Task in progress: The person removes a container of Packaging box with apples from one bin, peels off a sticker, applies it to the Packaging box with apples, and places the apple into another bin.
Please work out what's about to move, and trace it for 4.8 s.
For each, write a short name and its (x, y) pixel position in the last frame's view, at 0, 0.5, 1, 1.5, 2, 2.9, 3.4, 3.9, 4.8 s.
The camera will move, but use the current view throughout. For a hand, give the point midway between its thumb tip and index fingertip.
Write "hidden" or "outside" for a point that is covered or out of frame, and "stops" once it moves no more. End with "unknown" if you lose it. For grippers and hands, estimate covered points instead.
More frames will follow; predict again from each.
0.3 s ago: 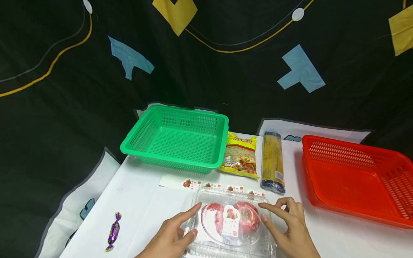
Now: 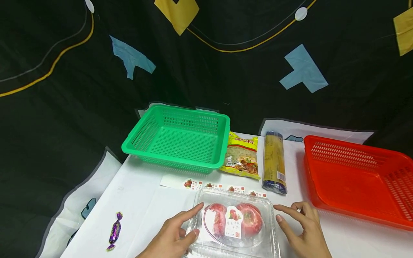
clear plastic box of apples: (233, 225) (234, 221) (235, 214) (242, 208) (259, 205) (288, 200) (305, 192) (324, 186) (349, 180)
left hand: (197, 216) (197, 211) (197, 203) (204, 196) (219, 188) (244, 179) (259, 172) (278, 166) (303, 160)
right hand: (270, 212) (295, 209) (324, 209) (334, 208) stops

